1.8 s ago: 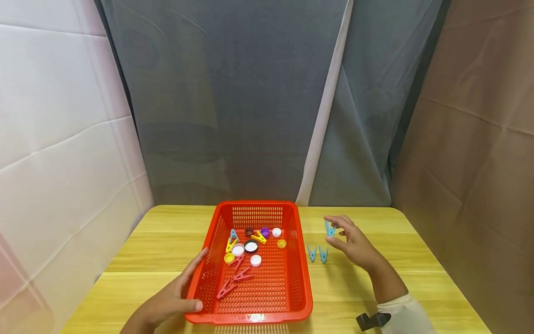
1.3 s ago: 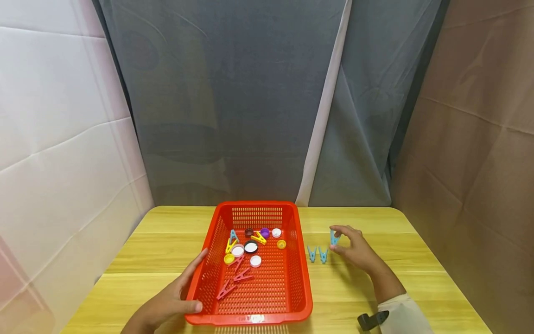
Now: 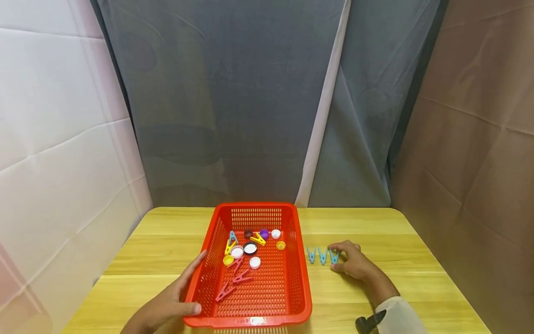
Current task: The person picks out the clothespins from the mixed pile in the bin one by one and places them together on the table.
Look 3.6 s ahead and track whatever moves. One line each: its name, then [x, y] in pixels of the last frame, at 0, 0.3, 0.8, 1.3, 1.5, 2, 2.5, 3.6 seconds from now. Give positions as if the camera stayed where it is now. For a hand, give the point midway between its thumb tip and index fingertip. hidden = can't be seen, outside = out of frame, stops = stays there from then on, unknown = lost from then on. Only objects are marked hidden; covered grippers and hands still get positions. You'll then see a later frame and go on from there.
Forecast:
right hand: [317, 256] [316, 256] [316, 256] [317, 255] [317, 254] [319, 251] [315, 234] [275, 190]

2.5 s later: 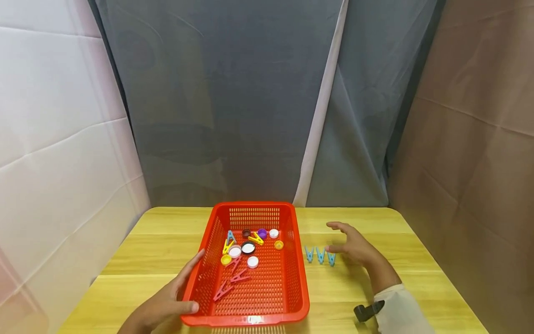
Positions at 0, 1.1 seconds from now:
right hand: [313, 234] [273, 189]

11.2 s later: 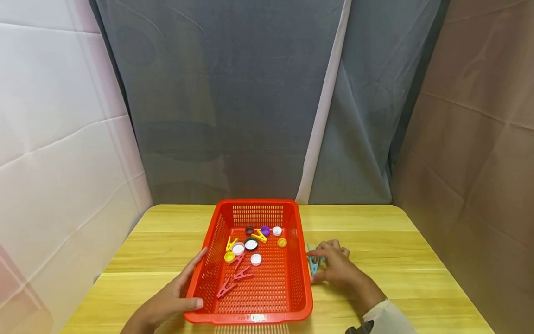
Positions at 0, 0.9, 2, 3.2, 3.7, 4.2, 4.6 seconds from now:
right hand: [295, 266] [296, 270] [299, 264] [287, 224] [267, 205] [244, 208] [236, 218]

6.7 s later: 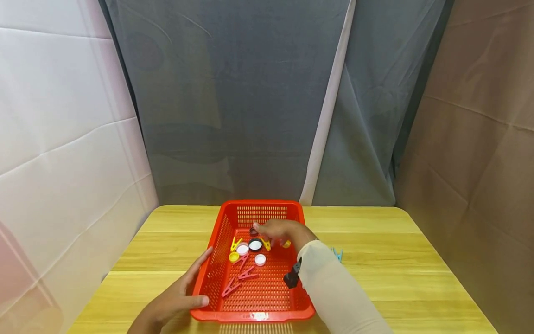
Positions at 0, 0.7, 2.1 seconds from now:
yellow clothespin: [266, 244] [268, 246] [265, 229]

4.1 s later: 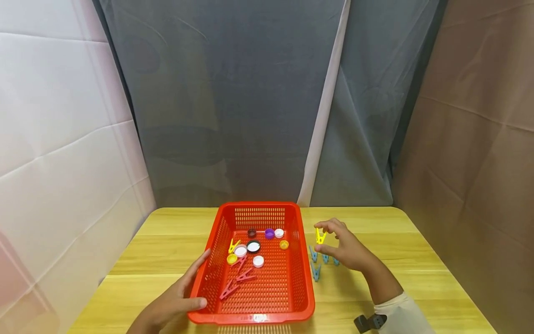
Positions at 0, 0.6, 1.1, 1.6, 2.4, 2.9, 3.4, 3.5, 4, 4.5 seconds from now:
yellow clothespin: [320, 238] [328, 259] [327, 267] [326, 269] [326, 272] stops
right hand: [302, 236] [311, 257] [310, 266] [309, 268] [308, 271] [308, 271] [309, 271] [309, 270] [309, 259] [300, 237]

